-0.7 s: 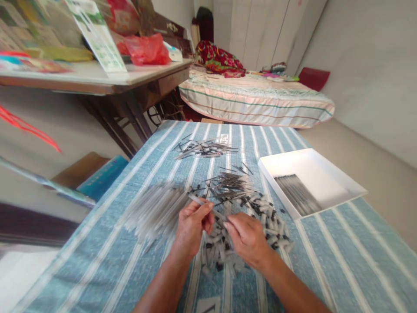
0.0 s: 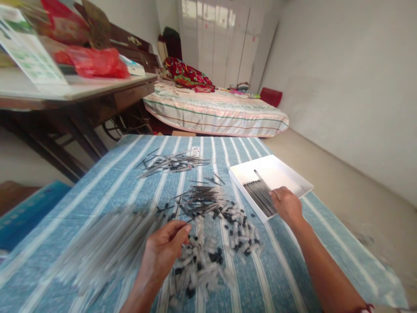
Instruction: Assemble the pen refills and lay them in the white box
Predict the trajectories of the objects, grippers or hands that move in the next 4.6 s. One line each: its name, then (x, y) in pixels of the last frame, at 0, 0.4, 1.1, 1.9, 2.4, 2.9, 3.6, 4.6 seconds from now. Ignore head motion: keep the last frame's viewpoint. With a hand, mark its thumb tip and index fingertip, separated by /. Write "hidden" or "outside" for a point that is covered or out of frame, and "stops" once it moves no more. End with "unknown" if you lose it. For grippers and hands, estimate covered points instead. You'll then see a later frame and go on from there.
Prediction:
translucent grey pen: (265, 183) (269, 192) (269, 194) hidden hidden hidden hidden hidden
left hand: (191, 227)/(190, 229) (189, 227)/(188, 229) (167, 226)/(168, 227) (166, 235)/(168, 234) (172, 237)/(172, 239) (176, 230)/(175, 231) (178, 231)/(179, 232) (190, 241)/(191, 243)
right hand: (270, 193)/(271, 198) (275, 195)/(278, 201) (274, 199)/(275, 202) (221, 226)/(222, 233) (222, 224)/(223, 231) (213, 221)/(213, 225) (208, 219)/(208, 222) (204, 224)/(203, 224)

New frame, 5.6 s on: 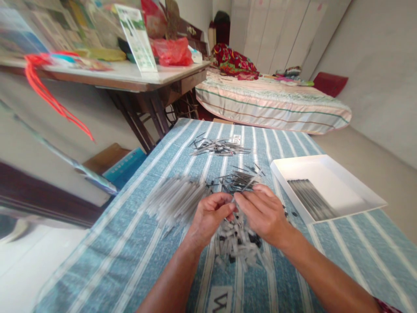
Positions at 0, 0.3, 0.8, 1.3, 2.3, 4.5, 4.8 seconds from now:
translucent grey pen: (231, 203) (229, 201) (231, 201) (235, 204) (236, 204) (253, 204) (255, 202)
left hand: (237, 206)/(236, 205) (231, 204)/(231, 200) (233, 206)/(233, 201) (237, 208)/(237, 206) (238, 207)/(237, 205) (260, 212)/(247, 210) (260, 215)/(252, 212)
right hand: (244, 205)/(236, 199) (250, 202)/(246, 203) (239, 205)/(241, 204) (242, 199)/(245, 200) (241, 217)/(237, 221) (254, 209)/(249, 205) (259, 206)/(260, 212)

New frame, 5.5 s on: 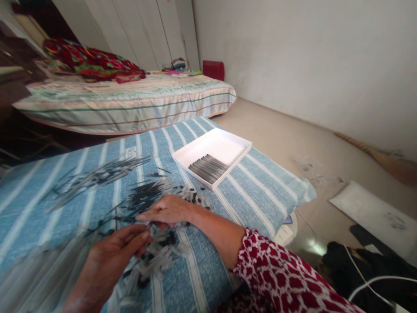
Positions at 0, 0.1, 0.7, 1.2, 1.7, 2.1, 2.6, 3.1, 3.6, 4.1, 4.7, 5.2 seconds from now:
translucent grey pen: (141, 224) (141, 224) (143, 224) (142, 223) (131, 230) (121, 237) (107, 246) (86, 251) (85, 252) (79, 255) (91, 249) (100, 233)
clear pen cap: hidden hidden hidden hidden hidden hidden hidden hidden hidden (141, 245) (138, 245) (133, 228)
left hand: (150, 234)/(148, 231) (151, 235)/(149, 233) (149, 236)/(148, 230) (150, 233)/(152, 231) (140, 240)/(148, 241) (134, 243)/(139, 246) (110, 239)/(108, 241) (86, 240)/(82, 248) (80, 242)/(80, 249) (76, 245)/(79, 249) (84, 242)/(85, 246) (101, 235)/(92, 233)
right hand: (135, 226)/(155, 228) (135, 225)/(153, 226) (136, 228)/(154, 227) (140, 224)/(158, 228) (143, 220)/(162, 227) (140, 223)/(160, 230) (148, 225)/(151, 229) (160, 232)/(151, 237) (160, 233)/(161, 236) (143, 244)/(147, 243) (143, 244)/(144, 245) (136, 234)/(140, 231)

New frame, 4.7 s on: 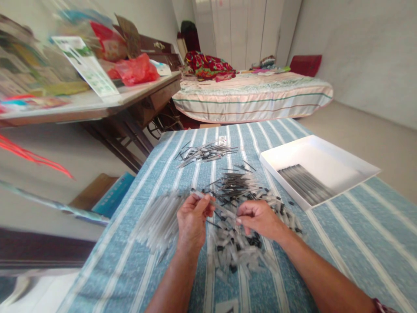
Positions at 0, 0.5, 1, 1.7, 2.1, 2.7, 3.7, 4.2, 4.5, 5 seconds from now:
translucent grey pen: (211, 203) (216, 194) (220, 199) (222, 201) (220, 201) (219, 200) (287, 164) (309, 173) (309, 174) (312, 177)
clear pen cap: (236, 219) (235, 203) (233, 204) (232, 205) (230, 205) (229, 205) hidden hidden hidden hidden
left hand: (210, 196)/(207, 199) (217, 196)/(214, 192) (227, 202)/(222, 204) (228, 201)/(225, 203) (228, 202)/(224, 205) (226, 200)/(222, 201) (214, 200)/(212, 199) (215, 201)/(213, 202) (215, 203)/(214, 203) (211, 204)/(211, 206)
right hand: (240, 221)/(240, 222) (236, 208)/(238, 207) (235, 208)/(237, 209) (233, 207)/(237, 211) (230, 210)/(229, 209) (231, 212)/(231, 211) (296, 172)/(292, 172) (317, 175)/(317, 179) (318, 174)/(320, 180) (317, 175)/(321, 182)

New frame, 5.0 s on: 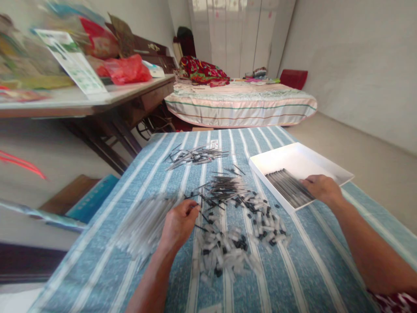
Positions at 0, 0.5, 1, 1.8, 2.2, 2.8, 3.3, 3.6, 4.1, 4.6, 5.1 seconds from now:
translucent grey pen barrel: hidden hidden hidden hidden hidden hidden hidden (211, 217) (213, 219) (219, 219) (203, 223)
left hand: (199, 208)/(199, 209) (196, 214)/(199, 216) (188, 216)/(190, 214) (188, 218)/(188, 220) (188, 219)/(190, 222) (191, 221)/(193, 222) (206, 225)/(210, 224) (212, 227)/(214, 228) (216, 228)/(216, 229) (218, 227)/(219, 226) (206, 212)/(205, 210)
right hand: (302, 181)/(305, 187) (239, 208)/(241, 215) (215, 221)/(216, 225) (226, 208)/(226, 210) (231, 208)/(228, 210) (235, 202)/(233, 206) (236, 200)/(234, 203) (236, 200)/(234, 202) (237, 201)/(233, 203) (227, 213)/(223, 216) (228, 213)/(227, 215)

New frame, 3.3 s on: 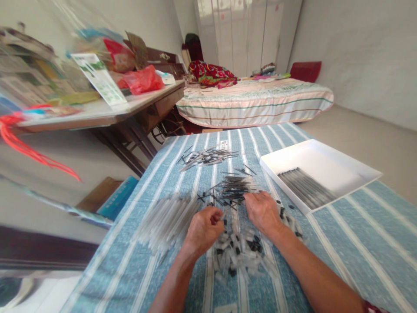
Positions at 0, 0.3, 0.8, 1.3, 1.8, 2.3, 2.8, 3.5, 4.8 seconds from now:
translucent grey pen barrel: hidden (224, 216) (226, 218) (231, 218) (216, 221) (212, 218) (214, 217) (228, 215) (229, 220)
left hand: (219, 223)/(222, 222) (224, 226)/(226, 226) (229, 227)/(229, 228) (231, 225)/(231, 225) (219, 211)/(218, 209) (215, 208)/(216, 204) (219, 212)/(220, 201) (231, 218)/(231, 215) (232, 221)/(233, 222)
right hand: (248, 199)/(246, 202) (248, 199)/(245, 201) (248, 200)/(244, 203) (239, 212)/(235, 215) (241, 212)/(239, 214) (229, 223)/(228, 226) (229, 223)/(226, 227) (236, 207)/(234, 209) (234, 209)/(235, 215)

